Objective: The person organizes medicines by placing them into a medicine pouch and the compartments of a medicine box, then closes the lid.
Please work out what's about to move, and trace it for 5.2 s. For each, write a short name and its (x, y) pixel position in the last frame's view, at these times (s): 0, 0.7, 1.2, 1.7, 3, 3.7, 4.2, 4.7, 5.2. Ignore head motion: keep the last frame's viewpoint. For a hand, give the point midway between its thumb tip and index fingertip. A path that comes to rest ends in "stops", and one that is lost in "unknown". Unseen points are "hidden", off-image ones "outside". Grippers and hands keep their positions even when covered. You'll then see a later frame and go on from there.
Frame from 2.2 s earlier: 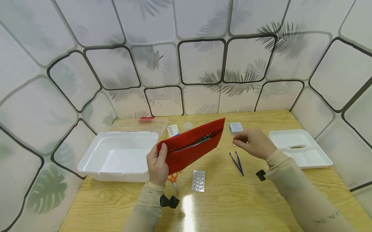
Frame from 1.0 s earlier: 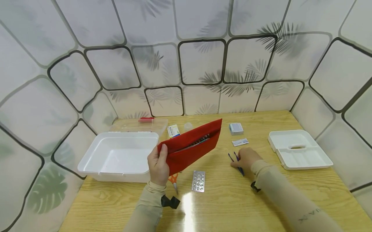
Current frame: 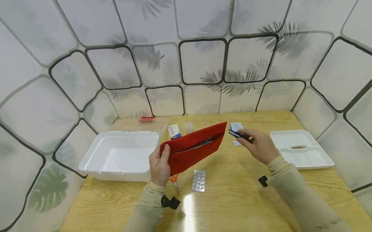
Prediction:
red fabric pouch: (192, 148) (197, 154) (199, 154) (200, 155) (199, 157) (183, 141) (172, 136) stops
blue tweezers: (239, 135) (218, 146) (210, 151) (206, 155) hidden hidden hidden hidden hidden
left hand: (171, 145) (178, 147) (181, 148) (182, 148) (180, 149) (158, 137) (146, 135) stops
right hand: (237, 136) (220, 145) (213, 149) (210, 154) (207, 155) (214, 145) (193, 161) (178, 185) (177, 188)

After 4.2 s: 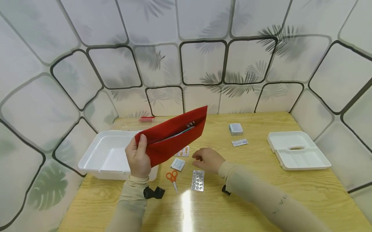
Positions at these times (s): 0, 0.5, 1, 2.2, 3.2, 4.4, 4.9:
red fabric pouch: (172, 135) (173, 135) (173, 136) (177, 139) (186, 142) (201, 153) (203, 155)
orange-handled scissors: (173, 180) (173, 180) (173, 179) (173, 182) (213, 151) (240, 122) (223, 140)
left hand: (147, 134) (148, 133) (148, 135) (153, 137) (163, 140) (179, 147) (183, 148)
right hand: (192, 161) (177, 185) (176, 187) (179, 185) (218, 156) (245, 130) (230, 145)

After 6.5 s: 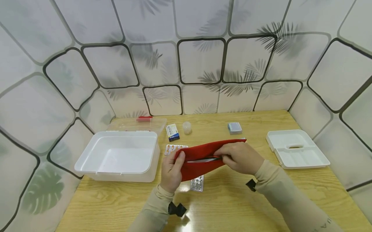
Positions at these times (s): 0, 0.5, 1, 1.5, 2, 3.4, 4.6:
red fabric pouch: (204, 159) (202, 158) (198, 159) (195, 164) (193, 170) (194, 176) (194, 174)
small translucent plastic bottle: (187, 128) (187, 128) (187, 128) (187, 128) (187, 128) (184, 125) (205, 134)
left hand: (186, 152) (182, 151) (178, 152) (172, 159) (167, 164) stops
right hand: (218, 156) (223, 153) (227, 142) (231, 124) (221, 119) (184, 128) (204, 136)

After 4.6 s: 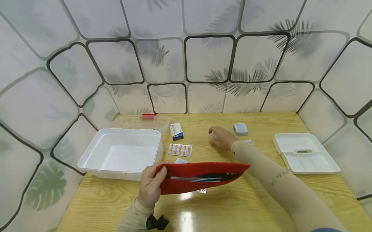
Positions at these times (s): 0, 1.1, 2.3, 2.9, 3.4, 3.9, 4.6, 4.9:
red fabric pouch: (199, 178) (200, 169) (199, 156) (200, 155) (205, 156) (207, 157) stops
small translucent plastic bottle: (212, 137) (229, 140) (244, 130) (217, 150) (205, 159) (197, 164) hidden hidden
left hand: (170, 166) (171, 159) (179, 151) (182, 151) stops
right hand: (209, 137) (225, 139) (240, 127) (215, 148) (204, 157) (197, 163) (188, 167) (188, 165)

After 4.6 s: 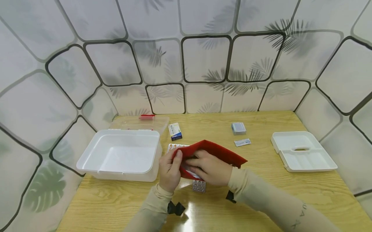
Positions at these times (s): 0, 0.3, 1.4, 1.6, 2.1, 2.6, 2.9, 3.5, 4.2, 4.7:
red fabric pouch: (205, 158) (204, 159) (188, 150) (183, 143) (167, 130) (162, 127) (162, 127) (163, 127) (170, 131) (180, 134)
orange-handled scissors: hidden hidden (201, 149) (199, 141) (182, 123) (178, 119) (178, 118) (179, 119) (186, 122) (196, 128)
small translucent plastic bottle: hidden hidden (179, 155) (174, 150) (161, 136) (157, 132) (157, 132) (158, 133) (165, 136) (174, 139)
white and blue medicine carton: (175, 131) (175, 131) (175, 131) hidden hidden hidden hidden hidden (210, 137) (219, 141)
left hand: (183, 150) (181, 150) (156, 142) (148, 138) (133, 131) (128, 129) (127, 129) (129, 130) (137, 131) (149, 132)
right hand: (186, 167) (186, 165) (231, 124) (233, 120) (216, 129) (195, 131) (182, 135) (189, 136) (213, 142) (219, 142)

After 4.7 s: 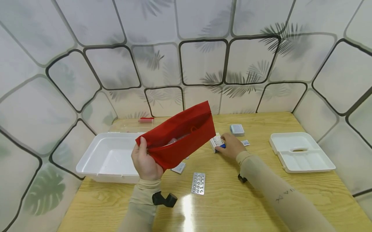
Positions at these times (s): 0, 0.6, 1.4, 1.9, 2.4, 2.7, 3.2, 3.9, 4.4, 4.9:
red fabric pouch: (178, 136) (183, 141) (194, 155) (194, 157) (194, 157) (193, 156) stops
orange-handled scissors: (194, 130) (198, 135) (207, 152) (206, 155) (204, 155) (203, 154) hidden hidden hidden hidden
small translucent plastic bottle: (172, 141) (177, 146) (182, 157) (181, 160) (180, 159) stops
white and blue medicine carton: (217, 142) (219, 145) (225, 136) (229, 129) (234, 121) (231, 124) (213, 146) (202, 153) (200, 157) (200, 157)
left hand: (147, 134) (154, 137) (163, 146) stops

